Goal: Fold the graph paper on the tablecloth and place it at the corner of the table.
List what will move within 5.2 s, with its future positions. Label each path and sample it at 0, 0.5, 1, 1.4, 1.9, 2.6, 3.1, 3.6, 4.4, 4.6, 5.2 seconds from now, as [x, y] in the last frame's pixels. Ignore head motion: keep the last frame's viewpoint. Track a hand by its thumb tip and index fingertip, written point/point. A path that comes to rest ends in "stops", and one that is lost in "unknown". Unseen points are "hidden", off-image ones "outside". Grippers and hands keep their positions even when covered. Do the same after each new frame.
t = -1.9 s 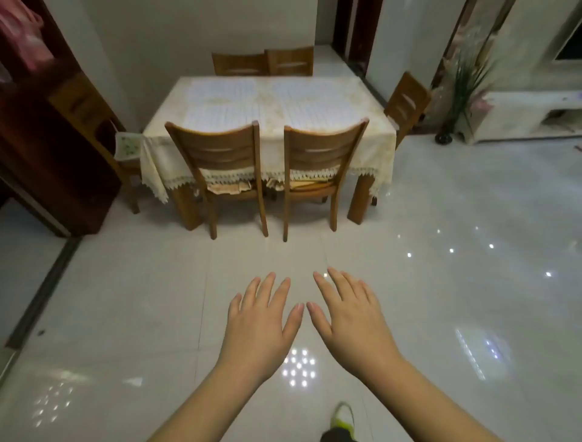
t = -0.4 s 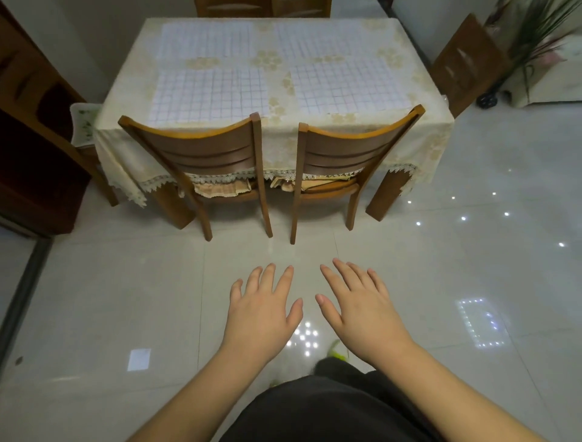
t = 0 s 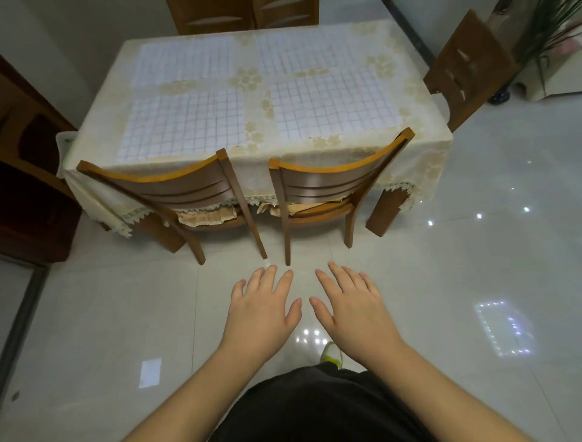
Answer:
white grid-patterned sheet: [331, 103] [331, 103] [331, 103] [331, 103] [331, 103] [331, 103] [331, 103] [323, 100] [300, 90] [300, 91] [318, 102]
left hand: [301, 293]/[291, 262] [320, 209]/[309, 191] [291, 141]/[285, 135] [285, 110]/[281, 95] [284, 101]/[279, 105] [280, 98]/[280, 99] [272, 105]/[273, 110] [267, 101]/[267, 111] [263, 64]/[255, 66] [275, 60]/[265, 59] [331, 72]/[325, 75]
right hand: [313, 295]/[319, 273] [339, 211]/[343, 207] [308, 143]/[317, 141] [298, 114]/[305, 112] [299, 107]/[302, 113] [287, 120]/[296, 112] [279, 128]/[289, 127] [278, 126]/[281, 129] [256, 97]/[258, 104] [262, 91]/[264, 98] [327, 104]/[330, 109]

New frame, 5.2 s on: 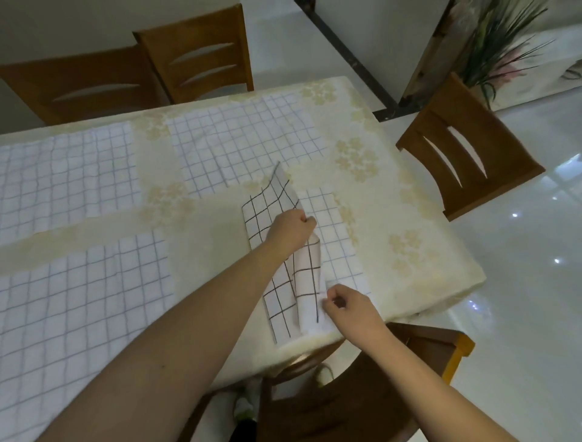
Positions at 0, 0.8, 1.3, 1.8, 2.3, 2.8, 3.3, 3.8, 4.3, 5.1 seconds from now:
white grid-patterned sheet: [296, 264] [312, 262] [309, 261] [312, 258] [312, 258] [312, 258] [312, 258] [312, 258] [310, 259] [306, 257]
left hand: [309, 218]/[302, 230] [344, 226]/[342, 229] [285, 266]/[272, 246] [294, 275]/[289, 254] [288, 263]/[279, 244] [268, 221]/[265, 204] [266, 234]/[250, 219] [275, 264]/[260, 246] [267, 262]/[262, 265] [259, 261]/[253, 253]
right hand: [323, 299]/[329, 307] [372, 277]/[378, 263] [322, 268]/[325, 239] [330, 274]/[334, 250] [329, 264]/[332, 241] [330, 266]/[331, 243] [328, 267]/[328, 242] [321, 267]/[319, 245] [348, 242]/[350, 245] [344, 239]/[343, 230]

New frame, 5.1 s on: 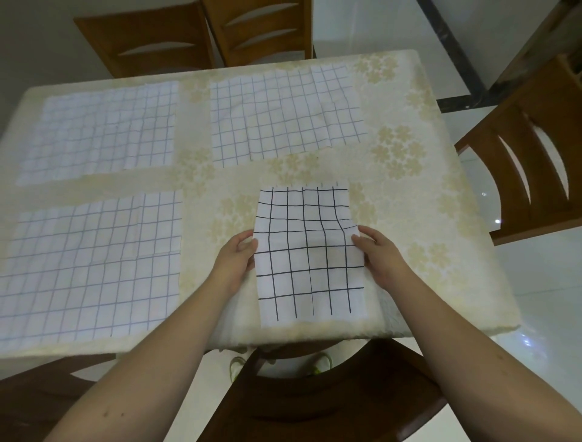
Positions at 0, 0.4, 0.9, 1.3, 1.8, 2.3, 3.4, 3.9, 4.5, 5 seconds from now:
white grid-patterned sheet: [307, 248] [301, 245] [284, 266] [261, 266] [257, 304] [278, 285] [277, 284] [263, 280] [264, 283] [265, 299]
left hand: [257, 242]/[255, 232] [254, 244]/[255, 228] [230, 244]/[232, 235] [200, 244]/[205, 242] [200, 251]/[209, 260] [238, 233]/[240, 239] [233, 291]/[232, 287] [205, 245]/[211, 252] [230, 286]/[229, 279] [214, 293]/[226, 291]
right hand: [352, 238]/[355, 229] [349, 234]/[350, 218] [334, 245]/[335, 237] [317, 246]/[317, 256] [320, 277]/[315, 278] [336, 253]/[329, 254] [274, 295]/[282, 271] [300, 263]/[298, 253] [286, 267]/[296, 265] [308, 271]/[298, 273]

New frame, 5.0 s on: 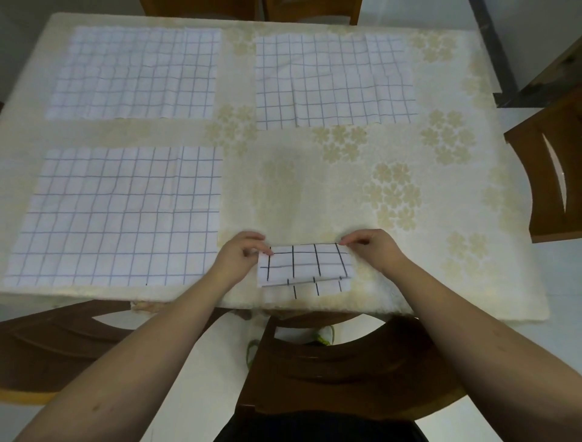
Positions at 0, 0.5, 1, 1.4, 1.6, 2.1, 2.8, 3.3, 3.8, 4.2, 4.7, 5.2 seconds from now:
white grid-patterned sheet: [306, 267] [307, 274] [310, 275] [306, 272] [322, 272] [324, 277] [305, 419] outside outside outside outside outside
left hand: [256, 256]/[272, 254] [276, 255]/[271, 247] [281, 257]/[278, 253] [277, 245]/[282, 245] [283, 247]/[295, 250] [291, 270]/[292, 262] [250, 407]/[265, 391] outside outside outside outside outside
right hand: [351, 245]/[341, 246] [322, 251]/[326, 237] [334, 254]/[341, 247] [338, 264]/[337, 267] [352, 249]/[350, 263] [366, 270]/[356, 272] [357, 408]/[351, 402] outside outside outside outside outside

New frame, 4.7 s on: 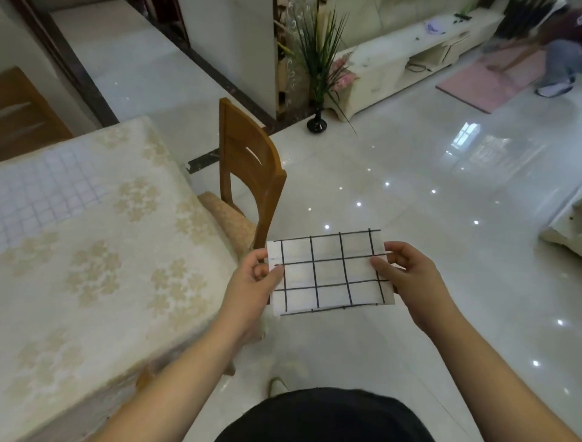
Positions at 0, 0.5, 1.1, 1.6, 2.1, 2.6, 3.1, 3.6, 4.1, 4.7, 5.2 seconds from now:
white grid-patterned sheet: [329, 272] [357, 193] [349, 124] [311, 86] [295, 60] [266, 52] [212, 46] [178, 52] [148, 59] [120, 96] [114, 115]
left hand: [282, 265]/[281, 251] [319, 191]/[320, 179] [318, 121]/[315, 117] [284, 84]/[281, 80] [273, 63]/[269, 58] [247, 61]/[243, 58] [194, 57]/[189, 55] [167, 67]/[163, 65] [146, 74]/[142, 75] [128, 108]/[126, 112] [131, 123]/[132, 124]
right hand: [373, 257]/[379, 246] [390, 183]/[392, 178] [376, 117]/[375, 114] [334, 81]/[332, 81] [312, 56]/[310, 53] [276, 42]/[274, 42] [223, 35]/[220, 36] [182, 42]/[179, 42] [144, 51]/[141, 53] [105, 90]/[102, 95] [93, 117]/[91, 120]

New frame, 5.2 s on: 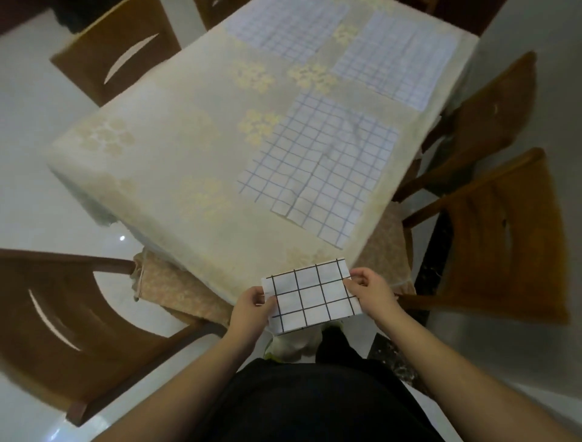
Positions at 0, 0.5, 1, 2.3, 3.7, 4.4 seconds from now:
white grid-patterned sheet: [311, 295] [306, 273] stops
left hand: [274, 295]/[274, 295] [279, 297]/[275, 299] [292, 286]/[273, 278] [291, 297]/[272, 267] [262, 218]/[271, 205] [240, 205]/[250, 194]
right hand: [344, 281]/[345, 276] [325, 243]/[322, 239] [311, 246]/[303, 237] [324, 254]/[318, 231] [351, 249]/[346, 239] [353, 221]/[353, 222]

